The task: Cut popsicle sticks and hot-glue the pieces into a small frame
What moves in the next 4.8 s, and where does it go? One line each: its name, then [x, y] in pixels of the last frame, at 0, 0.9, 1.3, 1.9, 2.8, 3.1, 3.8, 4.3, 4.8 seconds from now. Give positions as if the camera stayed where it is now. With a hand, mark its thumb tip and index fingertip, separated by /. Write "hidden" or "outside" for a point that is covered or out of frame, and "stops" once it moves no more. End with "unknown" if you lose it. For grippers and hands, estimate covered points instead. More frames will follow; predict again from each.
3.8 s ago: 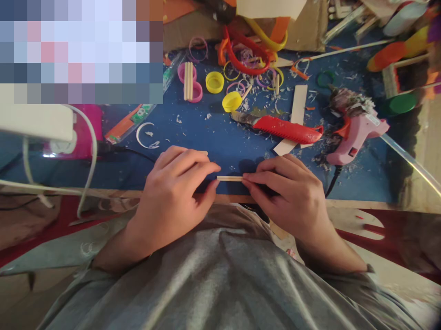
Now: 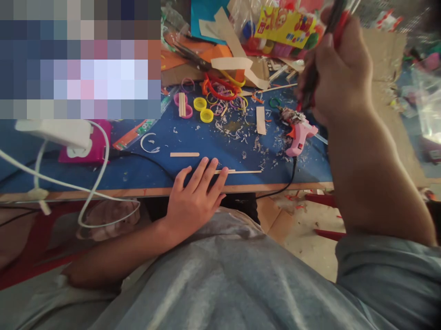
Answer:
red utility knife: [324, 48] [252, 193] [252, 197] [250, 204] [248, 206] [248, 206] [248, 207] [250, 206] [246, 207]
right hand: [318, 55]/[315, 30] [257, 204]/[239, 174] [252, 207]/[238, 172] [248, 210]/[235, 172] [248, 207]/[233, 171] [248, 206]/[236, 170] [246, 207]/[233, 172] [249, 206]/[230, 171] [246, 209]/[232, 173]

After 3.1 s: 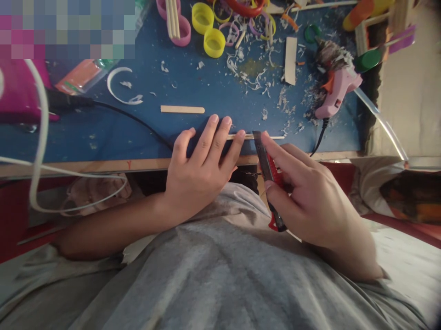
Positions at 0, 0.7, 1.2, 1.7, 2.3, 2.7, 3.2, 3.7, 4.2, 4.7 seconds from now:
red utility knife: [269, 179] [269, 181] [273, 180] [267, 181] [264, 180] [264, 174] [264, 169] [265, 169] stops
left hand: [237, 165]/[247, 133] [237, 165]/[248, 133] [235, 164]/[247, 132] [237, 165]/[246, 132] [240, 166]/[248, 134] [239, 165]/[246, 132] [236, 165]/[246, 128] [242, 161]/[260, 125] stops
right hand: [269, 179]/[254, 133] [268, 181]/[250, 136] [272, 179]/[248, 134] [268, 183]/[250, 137] [264, 187]/[249, 136] [263, 181]/[247, 131] [264, 173]/[245, 125] [266, 173]/[245, 129] [267, 184]/[249, 138] [267, 175]/[245, 131]

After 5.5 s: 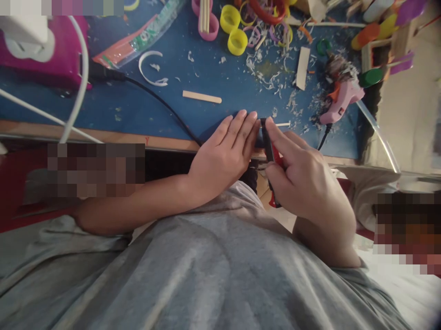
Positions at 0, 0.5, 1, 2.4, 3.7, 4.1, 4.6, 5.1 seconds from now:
red utility knife: [271, 159] [271, 160] [274, 161] [268, 148] [264, 133] [264, 146] [327, 110] [313, 109]
long thin wooden stick: [280, 125] [278, 125] [273, 126] [275, 120] [277, 112] [265, 116] [270, 114] [257, 118]
left hand: [248, 150]/[259, 121] [249, 148]/[259, 120] [250, 148]/[258, 121] [248, 152]/[261, 122] [248, 153]/[261, 118] [249, 155]/[258, 117] [251, 147]/[264, 112] [227, 125]/[233, 116]
right hand: [271, 160]/[258, 116] [272, 167]/[261, 123] [271, 169]/[268, 132] [274, 163]/[263, 124] [271, 150]/[263, 114] [277, 169]/[266, 135] [317, 118]/[330, 68] [282, 118]/[269, 110]

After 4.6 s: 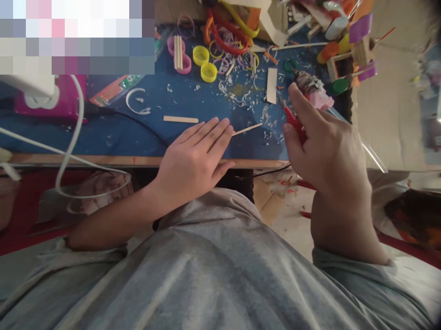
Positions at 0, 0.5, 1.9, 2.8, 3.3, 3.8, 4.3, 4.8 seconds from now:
red utility knife: [294, 123] [282, 127] stops
long thin wooden stick: [240, 131] [231, 135] [217, 145] [221, 144] [224, 145] [226, 143] [238, 152] [241, 165]
short thin wooden stick: hidden [221, 136] [210, 142] [214, 141] [218, 142] [218, 140] stops
left hand: [228, 160]/[236, 129] [204, 143]/[210, 135] [195, 144]/[204, 146] [202, 141]/[208, 143] [201, 142]/[204, 144] [202, 142]/[204, 143] [226, 153]/[225, 154] [225, 168]/[221, 176]
right hand: [286, 131]/[290, 89] [254, 133]/[243, 127] [228, 142]/[220, 149] [229, 143]/[220, 146] [234, 142]/[225, 146] [238, 139]/[231, 147] [248, 148]/[243, 156] [247, 167]/[245, 178]

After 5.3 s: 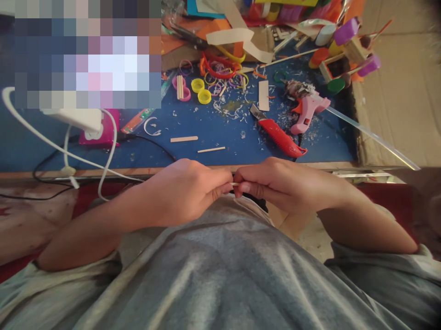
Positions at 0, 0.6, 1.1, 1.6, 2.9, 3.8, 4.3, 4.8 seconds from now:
left hand: [225, 184]/[230, 191] [223, 188]/[210, 200] [222, 189]/[208, 199] [226, 186]/[215, 199] [229, 185]/[218, 194] [226, 191]/[214, 207] [224, 184]/[219, 197] [220, 178]/[220, 193]
right hand: [234, 190]/[242, 200] [235, 197]/[250, 205] [233, 197]/[249, 204] [234, 194]/[247, 203] [234, 187]/[232, 190] [234, 200]/[240, 203] [238, 187]/[238, 199] [238, 181]/[237, 191]

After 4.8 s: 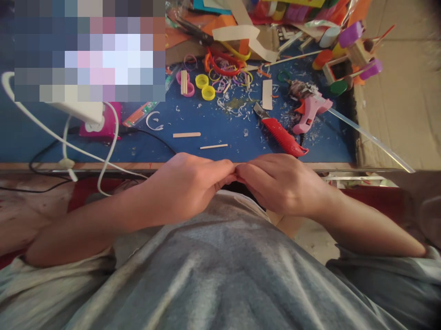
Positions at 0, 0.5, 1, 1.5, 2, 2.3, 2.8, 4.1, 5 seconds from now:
long thin wooden stick: [235, 174] [236, 167] [214, 158] [207, 149] [204, 148] [203, 148] [216, 158] [217, 149] [217, 154]
thin wooden stick offcut: hidden hidden [263, 109] [273, 94] [270, 102] [266, 111] [261, 111] [246, 87] [247, 91]
left hand: [224, 173]/[223, 189] [239, 164]/[220, 191] [217, 156]/[222, 173] [212, 149]/[215, 154] [201, 152]/[211, 148] [207, 150]/[210, 144] [214, 155]/[214, 158] [204, 149]/[206, 148] [203, 151]/[203, 155]
right hand: [243, 177]/[240, 187] [241, 171]/[238, 180] [263, 114]/[253, 119] [272, 105]/[265, 91] [269, 115]/[263, 104] [264, 119]/[260, 107] [260, 114]/[248, 107] [233, 136]/[226, 140] [257, 93]/[256, 94]

